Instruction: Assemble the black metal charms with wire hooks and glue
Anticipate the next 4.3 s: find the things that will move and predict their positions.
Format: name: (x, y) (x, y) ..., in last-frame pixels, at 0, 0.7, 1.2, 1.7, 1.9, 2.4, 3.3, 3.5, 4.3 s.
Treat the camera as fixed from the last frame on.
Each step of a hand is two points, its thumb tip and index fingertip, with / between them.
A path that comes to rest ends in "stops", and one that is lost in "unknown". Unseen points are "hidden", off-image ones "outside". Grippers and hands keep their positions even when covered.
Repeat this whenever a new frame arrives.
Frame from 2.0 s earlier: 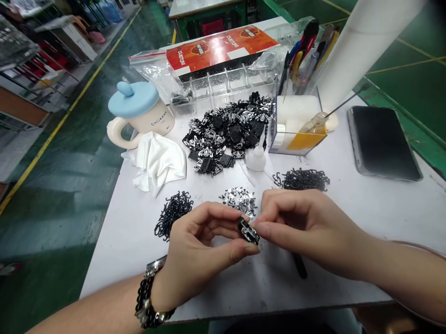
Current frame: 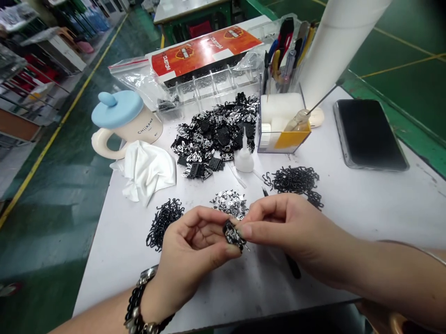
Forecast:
black and silver metal charm: (233, 236) (235, 239) (237, 244) stops
left hand: (240, 250)/(228, 221) (241, 255)/(229, 222) (242, 259)/(231, 224) (244, 257)/(232, 224) (247, 258)/(235, 226) (247, 261)/(236, 227) (244, 262)/(233, 227) (244, 258)/(233, 227) (246, 265)/(234, 227)
right hand: (239, 237)/(244, 242) (242, 237)/(244, 241) (246, 243)/(250, 246) (254, 234)/(253, 243) (257, 232)/(253, 245) (259, 234)/(259, 249) (257, 240)/(254, 254) (258, 241)/(255, 254) (260, 244)/(250, 252)

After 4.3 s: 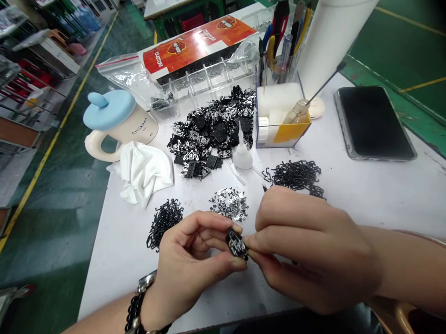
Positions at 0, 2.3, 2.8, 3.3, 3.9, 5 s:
black and silver metal charm: (237, 245) (228, 227) (228, 225) (225, 224) (225, 224) (225, 228)
black tweezers: (266, 189) (266, 189) (274, 242) (254, 276) hidden hidden
left hand: (246, 266)/(232, 228) (229, 236)/(214, 186) (228, 236)/(216, 187) (224, 230)/(214, 186) (227, 231)/(219, 196) (228, 235)/(220, 201)
right hand: (260, 245)/(250, 253) (288, 201)/(271, 216) (292, 204)/(286, 223) (299, 214)/(273, 221) (263, 240)/(276, 239) (263, 224)/(275, 218)

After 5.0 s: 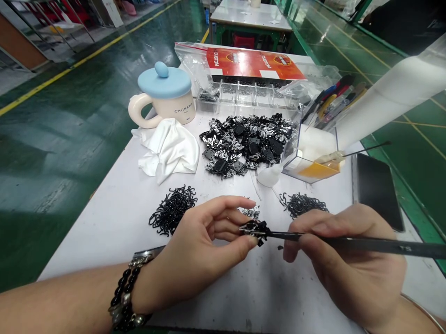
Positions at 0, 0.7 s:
left hand: (257, 238)/(256, 206) (262, 243)/(260, 217)

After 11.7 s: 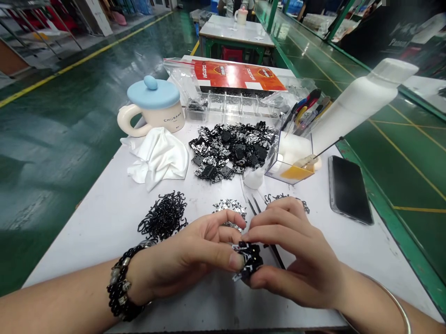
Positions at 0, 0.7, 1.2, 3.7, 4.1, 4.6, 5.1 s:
black and silver metal charm: (248, 260) (248, 260) (248, 264) hidden (254, 296) (257, 293) (250, 262)
left hand: (244, 265)/(245, 229) (244, 252)/(240, 227) (244, 256)/(232, 229) outside outside/(263, 281) (253, 329)/(265, 285) (253, 286)/(257, 241)
right hand: (249, 285)/(243, 239) (250, 282)/(245, 242) (249, 285)/(245, 245) (226, 218)/(229, 227) (266, 225)/(268, 233) (272, 221)/(273, 219) (277, 232)/(273, 232)

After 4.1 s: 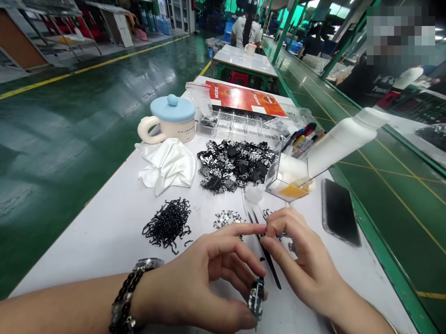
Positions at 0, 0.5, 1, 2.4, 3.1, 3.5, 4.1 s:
black and silver metal charm: (256, 299) (258, 298) (253, 268) (257, 279) (258, 291) (260, 296) (263, 316)
small black wire hook: hidden hidden (273, 240) (260, 263) hidden hidden hidden
left hand: outside/(265, 285) (253, 331)/(265, 291) (255, 289)/(259, 250) (259, 292)/(260, 263) (255, 307)/(261, 276) (255, 321)/(264, 280) outside/(258, 311)
right hand: (268, 236)/(269, 244) (272, 234)/(273, 232) (277, 243)/(274, 242) (261, 270)/(266, 267) (261, 285)/(266, 279) (263, 293)/(268, 286) outside/(253, 310)

